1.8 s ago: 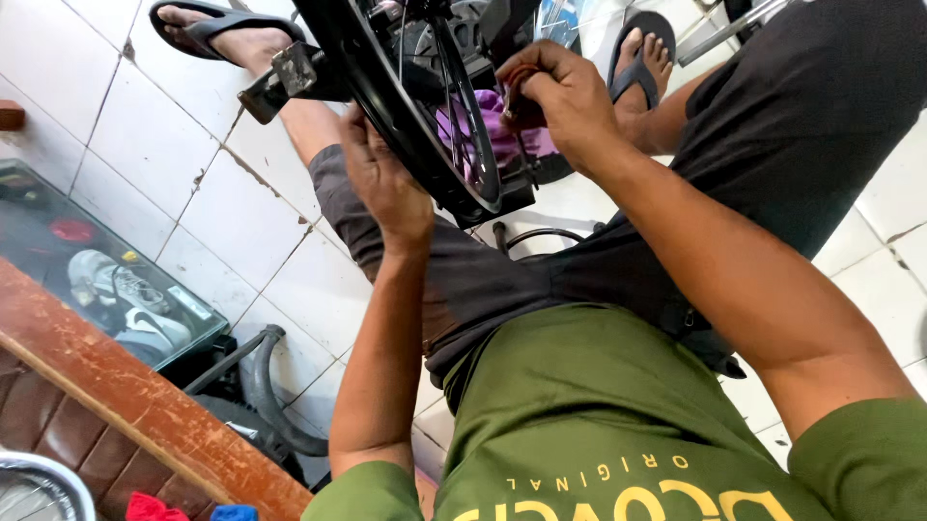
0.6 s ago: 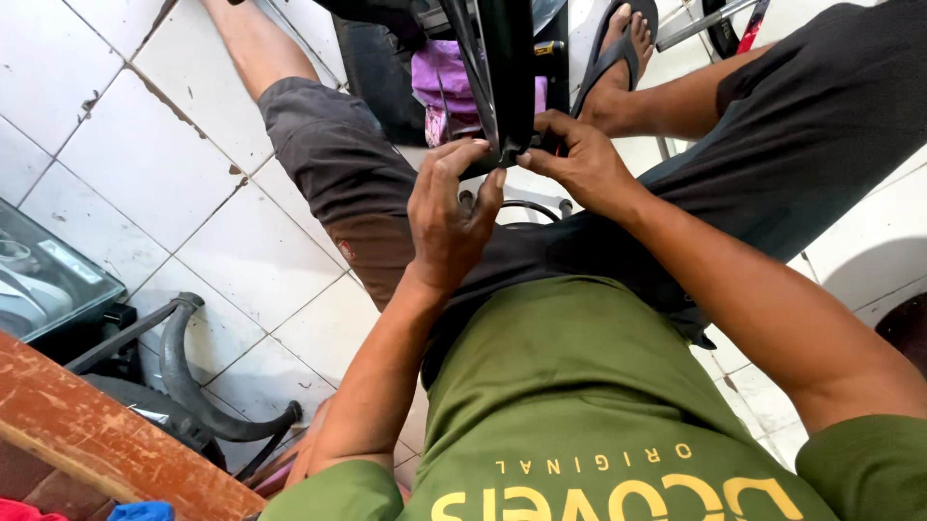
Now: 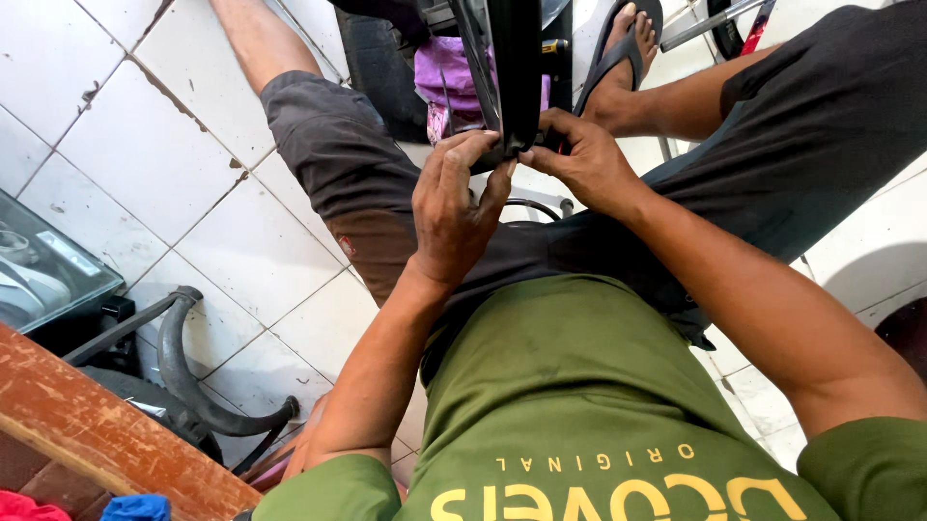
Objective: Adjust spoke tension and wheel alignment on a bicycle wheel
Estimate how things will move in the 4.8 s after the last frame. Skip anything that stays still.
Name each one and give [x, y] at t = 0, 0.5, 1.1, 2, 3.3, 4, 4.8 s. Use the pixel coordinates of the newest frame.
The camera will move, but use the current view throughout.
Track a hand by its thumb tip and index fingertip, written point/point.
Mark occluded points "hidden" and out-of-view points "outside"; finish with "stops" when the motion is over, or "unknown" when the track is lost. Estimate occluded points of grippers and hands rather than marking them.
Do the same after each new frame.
black spoked bicycle wheel: [504, 61] [504, 61] [504, 61] [504, 61] [504, 61] [504, 61] [518, 31]
left hand: [511, 153]/[493, 133] [512, 153]/[495, 132] [511, 153]/[495, 132] [511, 152]/[496, 132] [507, 151]/[495, 132] [506, 149]/[495, 131] [489, 20]/outside

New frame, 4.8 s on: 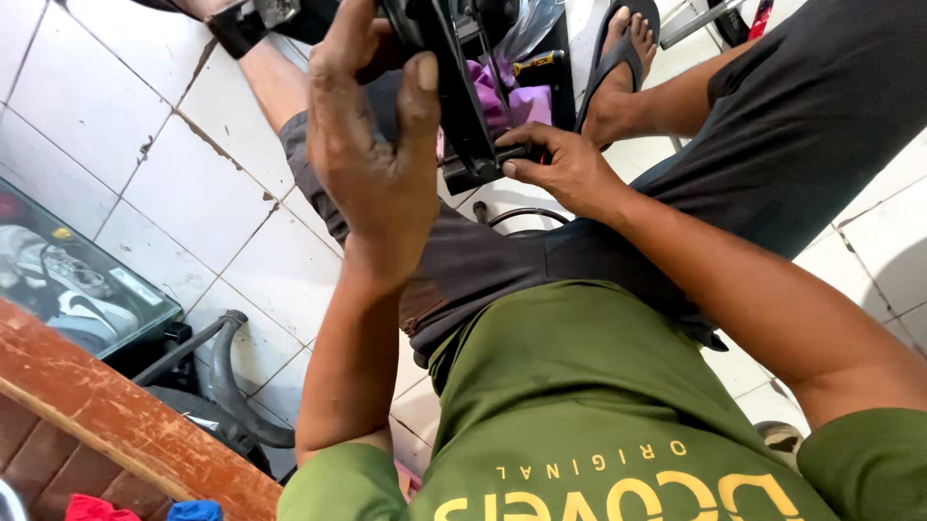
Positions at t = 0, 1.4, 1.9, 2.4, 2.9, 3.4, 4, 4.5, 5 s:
black spoked bicycle wheel: [452, 69] outside outside outside [355, 7] [352, 17] outside [361, 15] [367, 12]
small red spoke wrench: hidden [503, 91] [480, 90] [480, 88] [465, 93] [453, 106] [454, 103] [456, 113] [470, 104]
left hand: [421, 65]/[366, 9] [453, 82]/[438, 69] [460, 74]/[460, 92] [439, 91]/[409, 72] [446, 93]/[448, 84] [447, 123]/[444, 128] [473, 121]/[461, 103] [463, 122]/[462, 113] [464, 112]/[453, 116]
right hand: [506, 166]/[500, 147] [501, 97]/[489, 74] [481, 89]/[475, 80] [487, 83]/[473, 75] [467, 103]/[448, 94] [467, 104]/[461, 84] [464, 115]/[456, 99] [464, 120]/[456, 106] [471, 102]/[468, 92]

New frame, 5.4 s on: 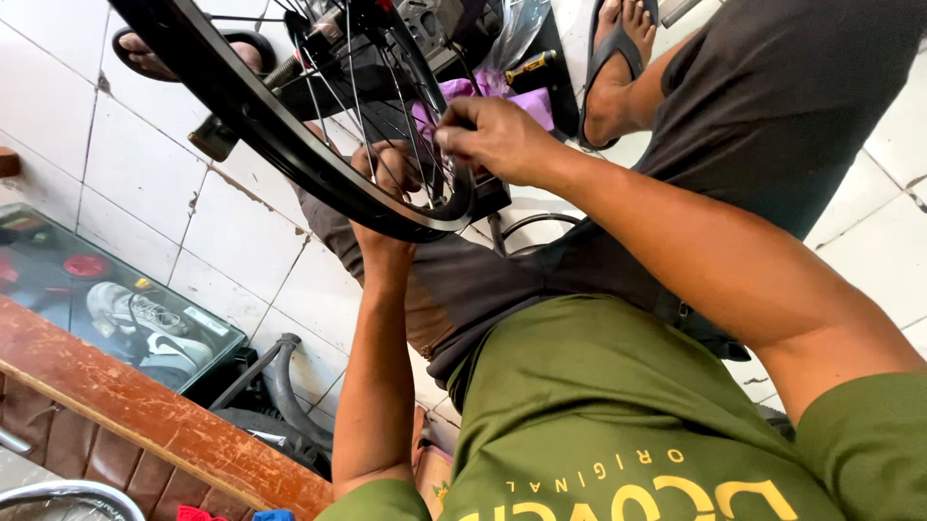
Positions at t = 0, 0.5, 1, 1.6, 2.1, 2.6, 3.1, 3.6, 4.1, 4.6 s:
black spoked bicycle wheel: [319, 94] [316, 87] [315, 88] [327, 104] [367, 193] [378, 200] stops
small red spoke wrench: [437, 146] [440, 145] [441, 154] [425, 126] [501, 100] hidden hidden hidden hidden hidden
left hand: [373, 147]/[393, 175] [414, 138]/[419, 146] [430, 146]/[437, 156] [330, 160]/[344, 137] [318, 140]/[316, 106] [404, 231]/[413, 228] [441, 244]/[410, 233] [442, 238]/[418, 231] stops
right hand: [438, 144]/[443, 151] [451, 142]/[459, 152] [442, 160]/[440, 156] [435, 122]/[448, 131] [494, 113]/[488, 76] [495, 198]/[494, 170] [475, 206]/[470, 179] stops

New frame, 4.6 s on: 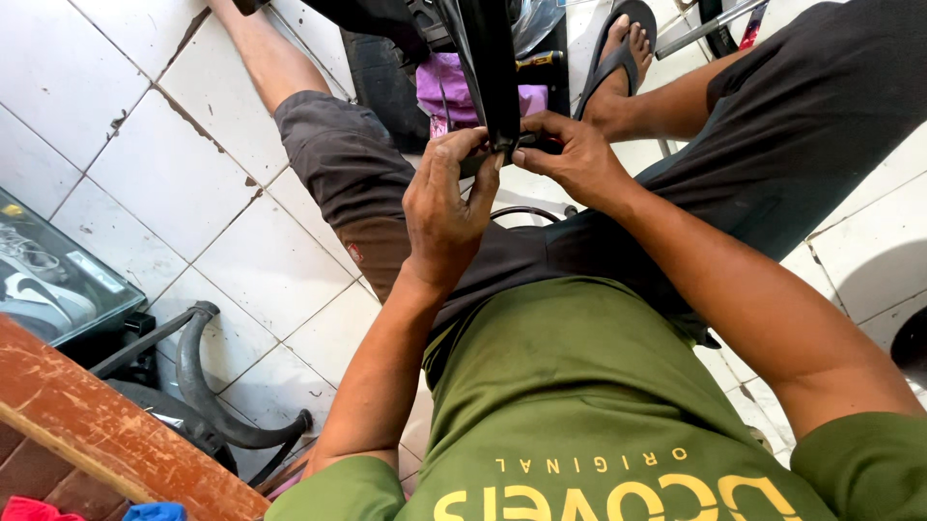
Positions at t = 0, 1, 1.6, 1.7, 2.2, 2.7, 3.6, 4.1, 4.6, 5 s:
black spoked bicycle wheel: [485, 61] [485, 61] [485, 61] [485, 61] [487, 7] outside outside outside outside outside
left hand: [497, 150]/[483, 133] [496, 149]/[483, 129] [496, 146]/[488, 133] [488, 129]/[477, 102] [469, 76]/[442, 24] [398, 82]/[391, 46] [488, 151]/[486, 121] [489, 142]/[481, 110] [485, 149]/[477, 121] [484, 151]/[474, 115]
right hand: [511, 152]/[508, 128] [510, 153]/[508, 127] [511, 151]/[509, 130] [511, 153]/[508, 128] [512, 150]/[505, 128] [524, 129]/[514, 115] [467, 62]/[483, 59] [470, 75]/[481, 83] [464, 72]/[483, 84] [481, 68]/[488, 65]

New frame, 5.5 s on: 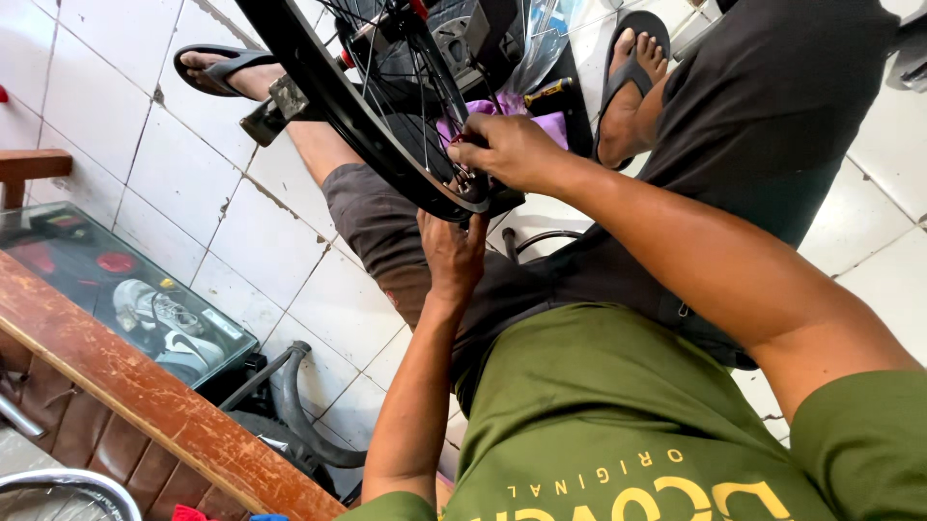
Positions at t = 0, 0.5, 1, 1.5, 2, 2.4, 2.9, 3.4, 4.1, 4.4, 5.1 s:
black spoked bicycle wheel: [377, 87] [384, 70] [364, 134] [415, 172] stops
small red spoke wrench: [453, 148] [459, 141] hidden hidden hidden hidden [537, 194] [537, 192] hidden hidden hidden
left hand: [481, 200]/[464, 174] [477, 202]/[463, 184] [338, 110]/[255, 50] [382, 177]/[397, 198] [467, 221]/[449, 207] [470, 217]/[451, 204] [467, 216]/[450, 204] [467, 214]/[450, 202] [464, 224]/[445, 207] [486, 224]/[456, 196] [487, 225]/[457, 191]
right hand: [449, 154]/[464, 149] [452, 157]/[471, 150] [499, 131]/[507, 134] [507, 206]/[506, 185] [497, 205]/[495, 181] [496, 205]/[493, 181] [499, 204]/[495, 178] [500, 205]/[494, 180] [510, 198]/[510, 179] [505, 198]/[505, 192] [511, 189]/[518, 184]

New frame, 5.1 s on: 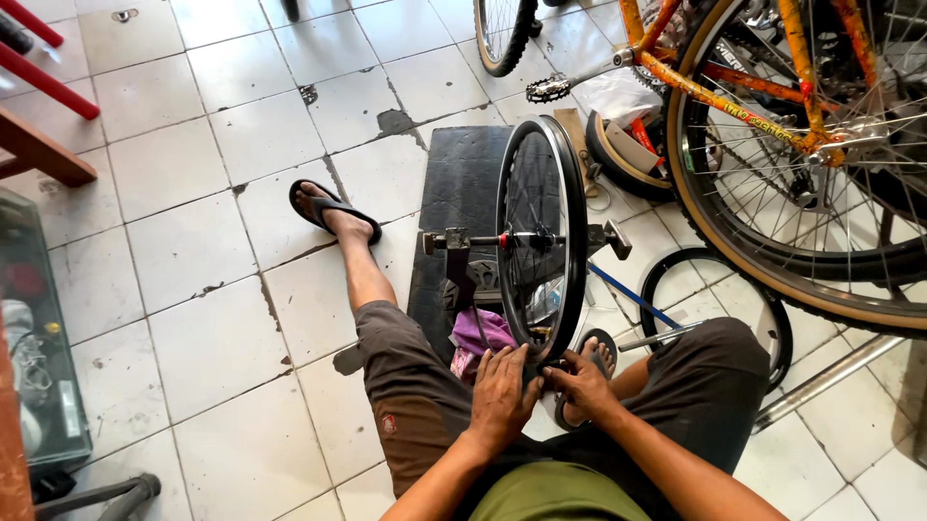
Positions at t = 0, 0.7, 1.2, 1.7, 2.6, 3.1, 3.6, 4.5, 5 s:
black spoked bicycle wheel: [542, 240] [542, 240] [542, 240] [558, 271] stops
left hand: [538, 377]/[526, 345] [543, 354]/[539, 333] [540, 359]/[537, 347] [584, 261]/[573, 246] [544, 360]/[542, 344] [545, 360]/[542, 346] [543, 361]/[541, 346] [543, 359]/[542, 347] [568, 316]/[563, 286]
right hand: [543, 368]/[547, 368] [535, 365]/[533, 349] [537, 366]/[537, 352] stops

